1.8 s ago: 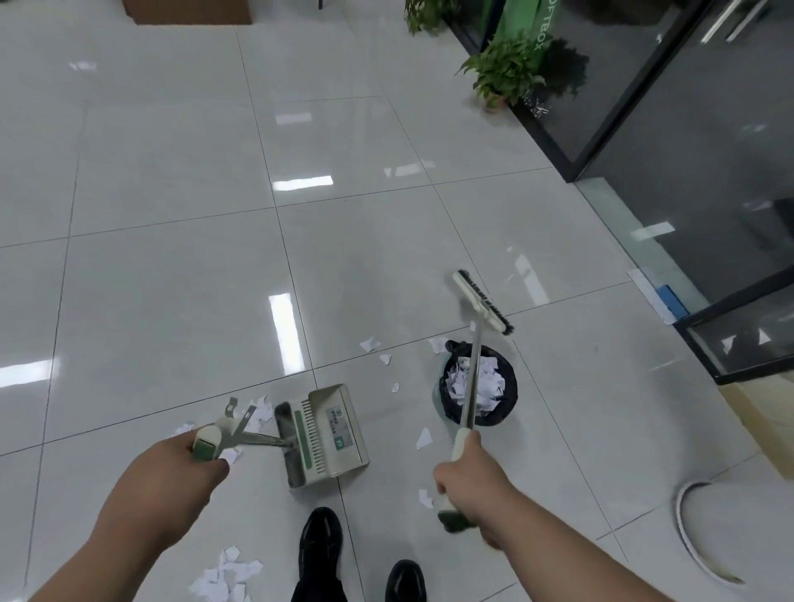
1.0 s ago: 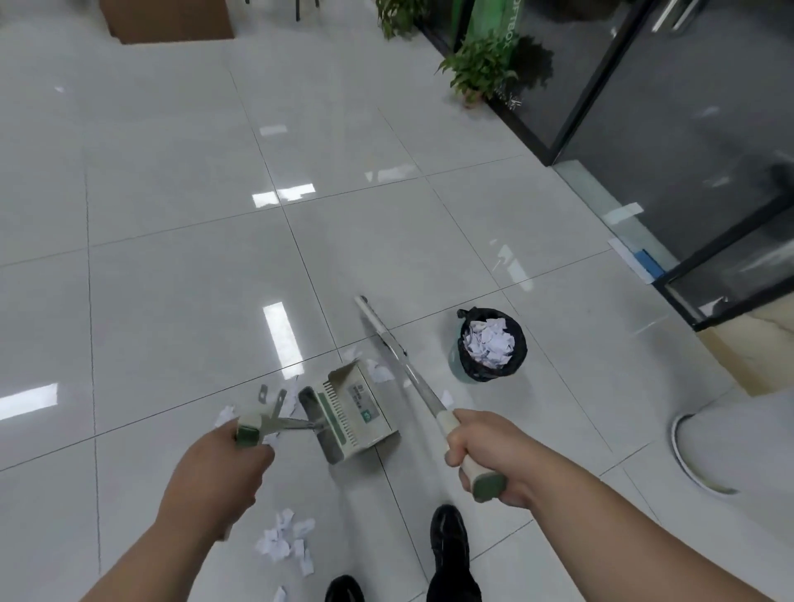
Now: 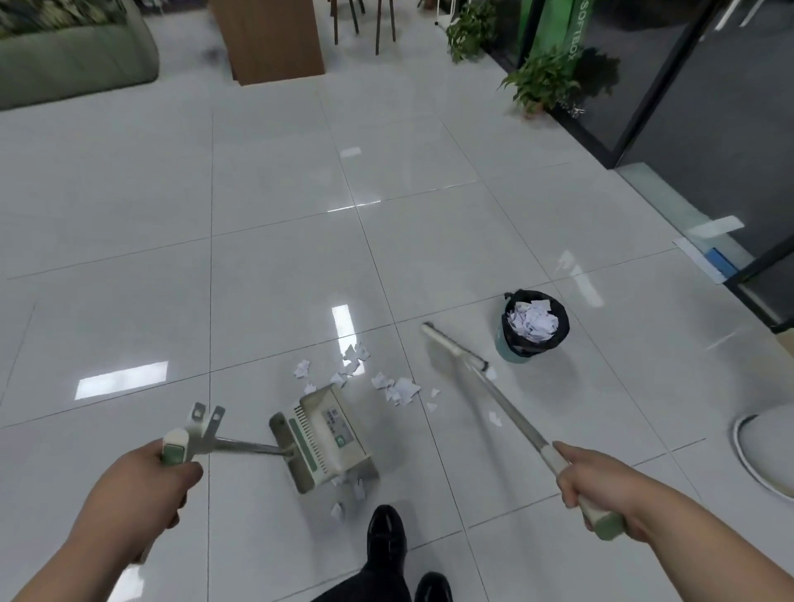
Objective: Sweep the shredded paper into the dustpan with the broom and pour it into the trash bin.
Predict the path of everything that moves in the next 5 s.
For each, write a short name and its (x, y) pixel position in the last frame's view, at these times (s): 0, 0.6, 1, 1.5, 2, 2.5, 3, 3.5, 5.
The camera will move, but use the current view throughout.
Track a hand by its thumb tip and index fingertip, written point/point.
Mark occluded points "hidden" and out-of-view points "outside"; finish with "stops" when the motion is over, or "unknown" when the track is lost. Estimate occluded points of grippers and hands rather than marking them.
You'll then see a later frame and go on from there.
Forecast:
broom with green-tipped handle: (511, 412) (493, 525) (385, 570) outside (246, 556) (303, 503) (309, 530) outside outside
long-handled dustpan: (304, 444) (281, 555) outside outside outside (178, 525) (210, 504) (142, 601) outside
white shredded paper scraps: (366, 379) (366, 379) (366, 379) (161, 518) (146, 501) (228, 461) (187, 499) (207, 580) outside
left hand: (182, 478)/(187, 477) (143, 592)/(148, 588) outside outside outside (143, 521)/(147, 523) (148, 487)/(152, 498) outside outside
right hand: (568, 503)/(541, 450) outside/(514, 576) outside outside outside outside/(326, 578) outside outside outside

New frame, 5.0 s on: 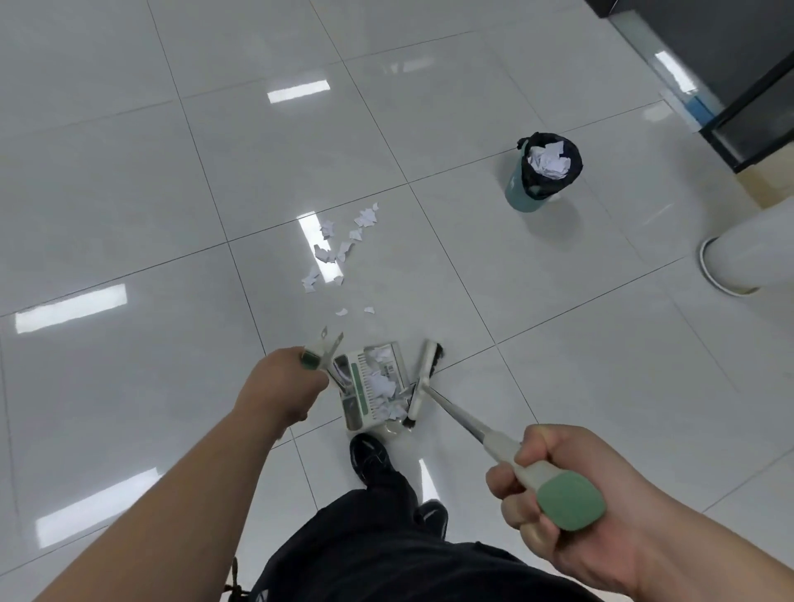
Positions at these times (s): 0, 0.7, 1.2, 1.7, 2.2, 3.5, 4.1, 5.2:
broom with green-tipped handle: (462, 417) (475, 361) (349, 308) (389, 209) (394, 185) (385, 279) (446, 238) outside
long-handled dustpan: (360, 387) (328, 365) (273, 311) (274, 289) (282, 267) (282, 285) (302, 268) outside
white shredded paper scraps: (382, 382) (346, 349) (302, 305) (296, 283) (299, 263) (313, 285) (321, 271) (639, 43)
left hand: (310, 381)/(312, 384) (252, 395)/(256, 395) (225, 298)/(233, 302) (192, 318)/(199, 314) (206, 281)/(210, 287) (227, 266)/(234, 268) (229, 258)/(231, 270) outside
right hand: (517, 475)/(500, 467) (516, 459)/(503, 430) (384, 381)/(378, 362) (480, 253)/(456, 268) (426, 229)/(420, 223) (462, 328)/(448, 324) (549, 290)/(510, 300) outside

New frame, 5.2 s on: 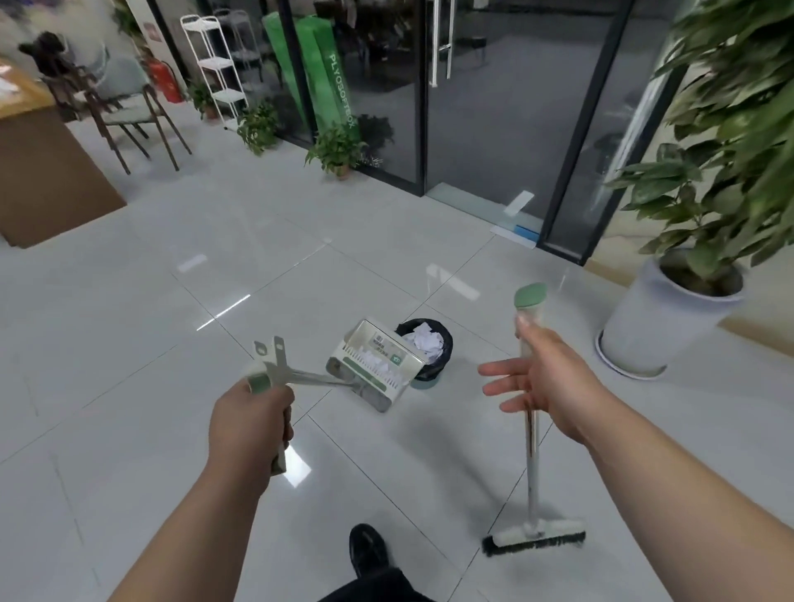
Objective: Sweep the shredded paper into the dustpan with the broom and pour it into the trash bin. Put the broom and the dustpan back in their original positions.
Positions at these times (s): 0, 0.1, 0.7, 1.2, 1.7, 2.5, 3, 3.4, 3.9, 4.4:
broom with green-tipped handle: (532, 434) (525, 414) (450, 299) (476, 295) (522, 318) (541, 320) (548, 321) (550, 313) (446, 271) (238, 194)
long-handled dustpan: (362, 372) (362, 346) (357, 251) (394, 276) (423, 285) (429, 283) (429, 263) (403, 258) (342, 313) (276, 314)
white shredded paper scraps: (375, 365) (378, 346) (376, 275) (412, 293) (435, 311) (450, 311) (450, 311) (450, 311) hidden hidden
left hand: (284, 402)/(282, 405) (291, 372)/(290, 374) (317, 285)/(337, 264) (368, 366)/(386, 336) (394, 386)/(412, 341) (379, 446)/(405, 388) (392, 433)/(401, 375) (373, 345)/(373, 317) (290, 307)/(298, 299) (234, 273)/(241, 274)
right hand: (513, 313)/(508, 333) (504, 310)/(510, 323) (475, 256)/(482, 265) (480, 258)/(486, 263) (512, 274)/(521, 279) (522, 278)/(529, 283) (524, 278)/(530, 283) (527, 275)/(534, 279) (426, 239)/(426, 246) (222, 174)/(229, 173)

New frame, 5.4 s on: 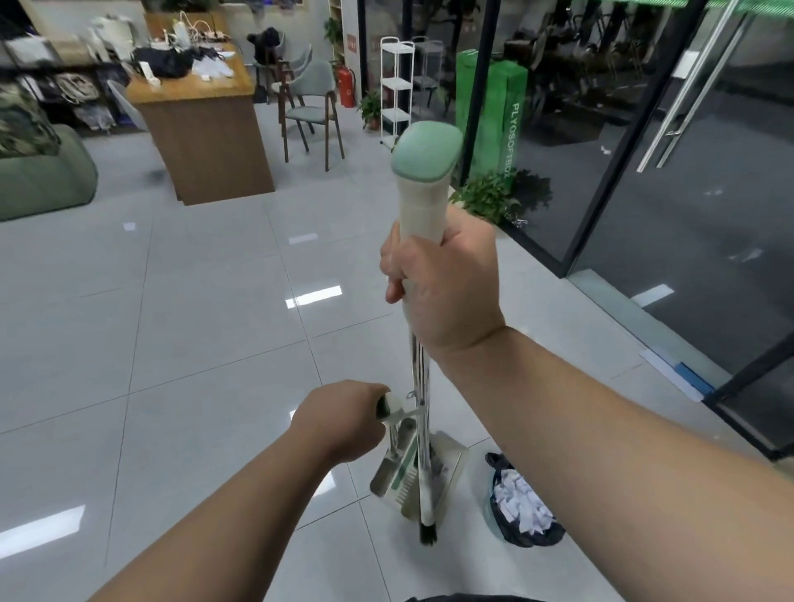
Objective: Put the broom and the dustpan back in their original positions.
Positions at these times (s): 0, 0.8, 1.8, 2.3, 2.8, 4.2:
broom with green-tipped handle: (421, 366) (391, 363) (359, 357) (396, 296) (410, 349) (410, 349)
long-handled dustpan: (404, 469) (406, 477) (441, 450) (453, 439) stops
left hand: (363, 419)/(376, 416) (369, 411)/(373, 413) (450, 380)/(448, 383) (464, 343)/(461, 341) (508, 379)/(504, 348) (508, 480)/(499, 480)
right hand: (390, 268)/(399, 270) (388, 303)/(395, 267) (564, 502)/(561, 507) (564, 505)/(564, 510) (540, 520)/(541, 527) (566, 522)/(558, 517)

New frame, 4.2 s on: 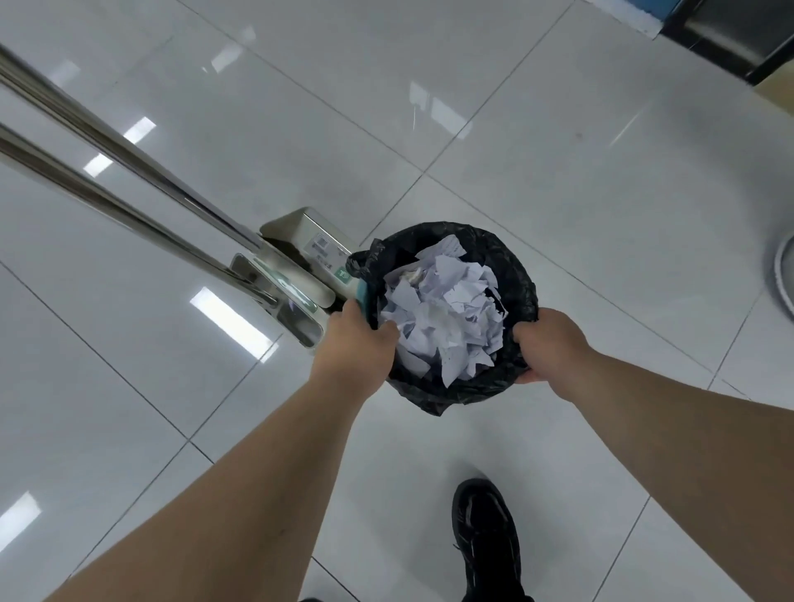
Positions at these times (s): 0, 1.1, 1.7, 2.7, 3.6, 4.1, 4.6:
broom with green-tipped handle: (136, 161) (136, 161) (61, 49) outside outside outside outside
long-handled dustpan: (288, 285) hidden outside outside outside outside outside
teal trash bin with black liner: (447, 317) outside outside outside outside outside outside

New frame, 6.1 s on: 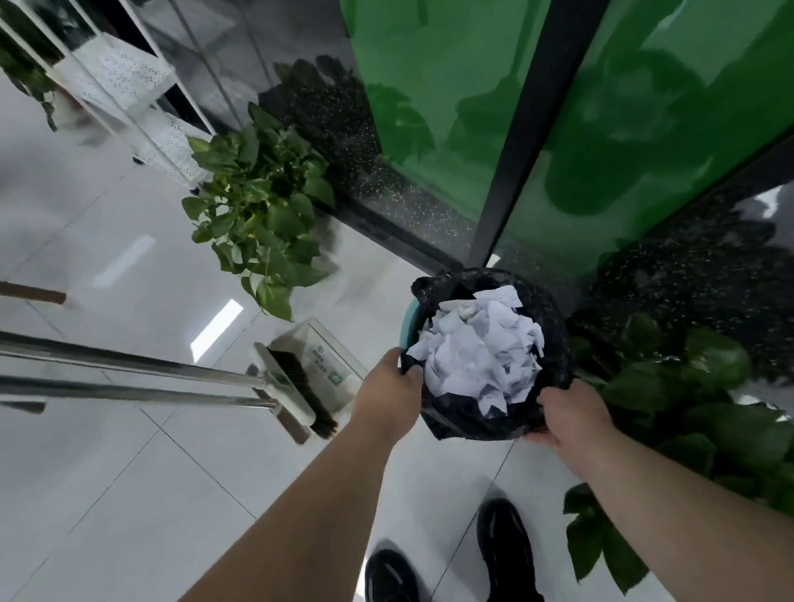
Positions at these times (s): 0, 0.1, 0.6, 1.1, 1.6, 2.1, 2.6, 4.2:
broom with green-tipped handle: (130, 362) (130, 362) (130, 362) (130, 362) (130, 362) (130, 362) outside outside
long-handled dustpan: (304, 382) (304, 382) (304, 382) (304, 382) (304, 382) (304, 382) (260, 392) (435, 304)
teal trash bin with black liner: (485, 354) (491, 355) (511, 364) (519, 364) (498, 358) stops
left hand: (410, 370)/(411, 359) (416, 378)/(425, 364) (449, 383)/(460, 367) (462, 385)/(468, 364) (452, 397)/(445, 381) (208, 458)/(199, 436) outside (316, 116)/(273, 30)
right hand: (539, 398)/(530, 387) (536, 399)/(536, 392) (543, 402)/(545, 393) (549, 402)/(553, 391) (559, 406)/(573, 401) (267, 418)/(264, 403) outside (314, 140)/(314, 148)

